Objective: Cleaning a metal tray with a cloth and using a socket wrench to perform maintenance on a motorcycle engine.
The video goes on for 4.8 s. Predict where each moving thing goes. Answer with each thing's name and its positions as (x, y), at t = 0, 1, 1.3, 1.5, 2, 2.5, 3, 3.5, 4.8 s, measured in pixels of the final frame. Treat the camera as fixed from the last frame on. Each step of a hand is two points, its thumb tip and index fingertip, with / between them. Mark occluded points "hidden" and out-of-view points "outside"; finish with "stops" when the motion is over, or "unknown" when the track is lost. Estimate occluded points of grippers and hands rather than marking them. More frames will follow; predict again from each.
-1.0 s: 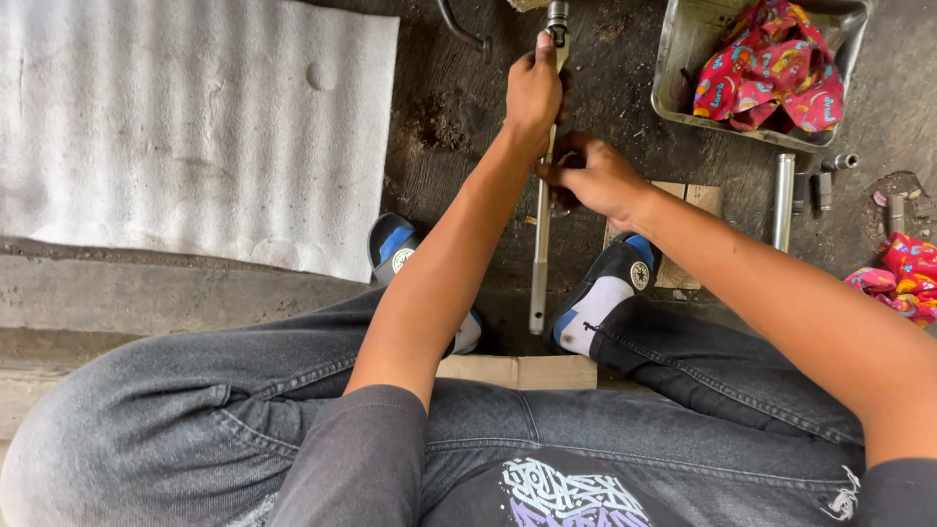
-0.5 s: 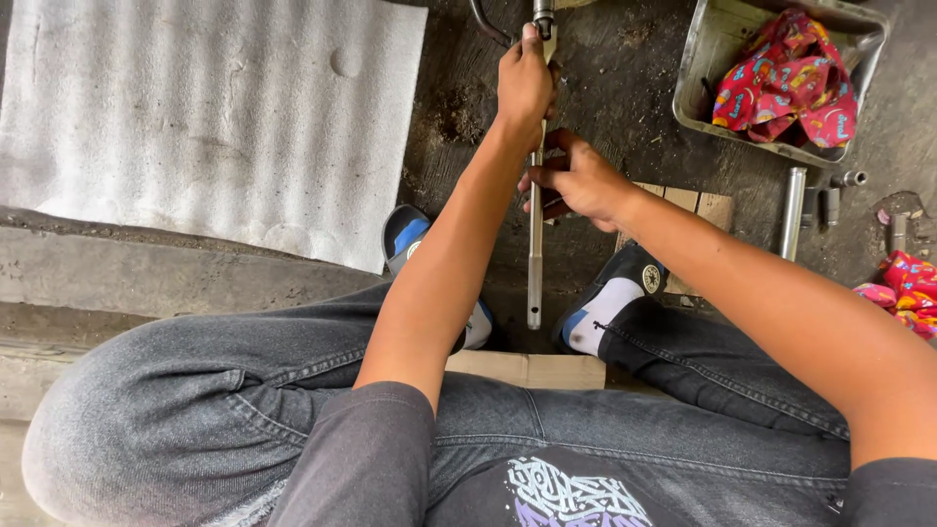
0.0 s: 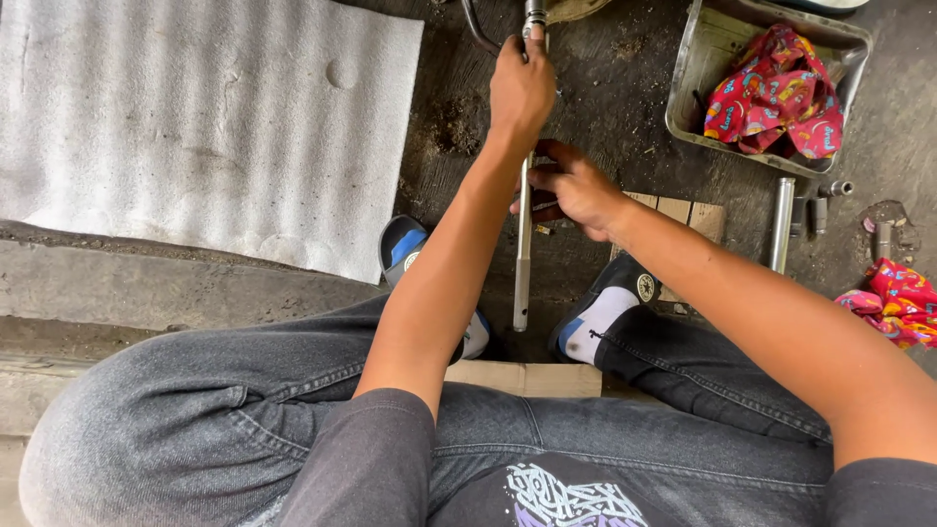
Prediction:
long chrome socket wrench: (527, 164) (530, 163) (526, 167) (518, 168) (498, 161) (475, 167) (462, 166) (465, 167) (483, 143)
left hand: (533, 31)/(514, 42) (535, 38)/(533, 46) (523, 50)/(504, 50) (506, 45)/(490, 52) (486, 36)/(472, 44) (477, 38)/(469, 44) (465, 42)/(459, 48) (467, 42)/(458, 45) (521, 22)/(505, 39)
right hand: (533, 175)/(517, 151) (534, 173)/(522, 157) (529, 172)/(515, 159) (520, 174)/(508, 162) (500, 169)/(487, 155) (479, 175)/(460, 155) (467, 180)/(447, 159) (473, 179)/(455, 148) (474, 155)/(464, 176)

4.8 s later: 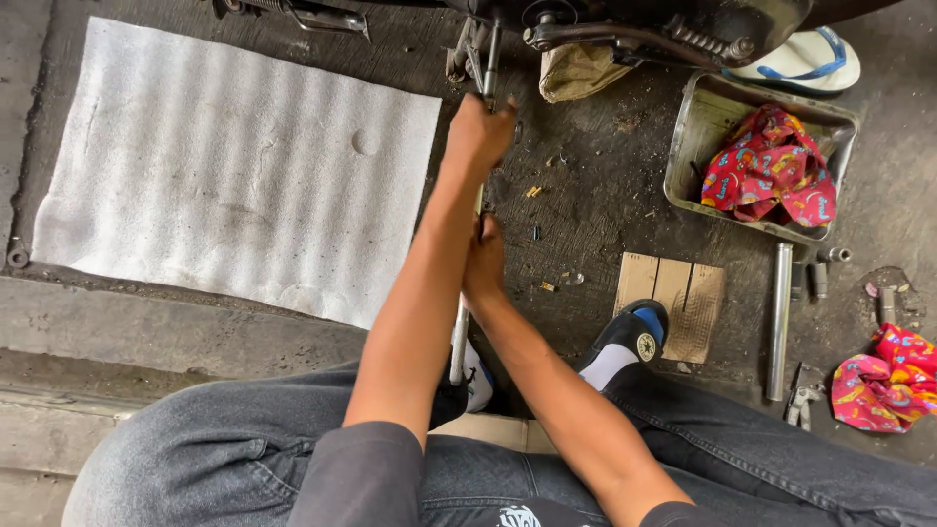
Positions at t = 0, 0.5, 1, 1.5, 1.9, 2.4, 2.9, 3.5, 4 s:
long chrome socket wrench: (477, 205) (483, 199) (485, 212) (486, 209) (497, 213) (499, 217) (489, 209) stops
left hand: (511, 102)/(497, 115) (496, 82)/(497, 112) (512, 144)/(494, 157) (505, 117)/(493, 120) (477, 103)/(512, 119) (499, 106)/(504, 120) (480, 76)/(494, 71) (505, 49)/(496, 61) (500, 69)/(479, 87)
right hand: (470, 217)/(460, 235) (486, 212)/(464, 209) (469, 223)/(483, 223) (486, 228)/(482, 212) (484, 224)/(482, 219) (497, 246)/(496, 235) (486, 238)/(481, 230) (494, 212)/(478, 203) (484, 211)/(473, 198)

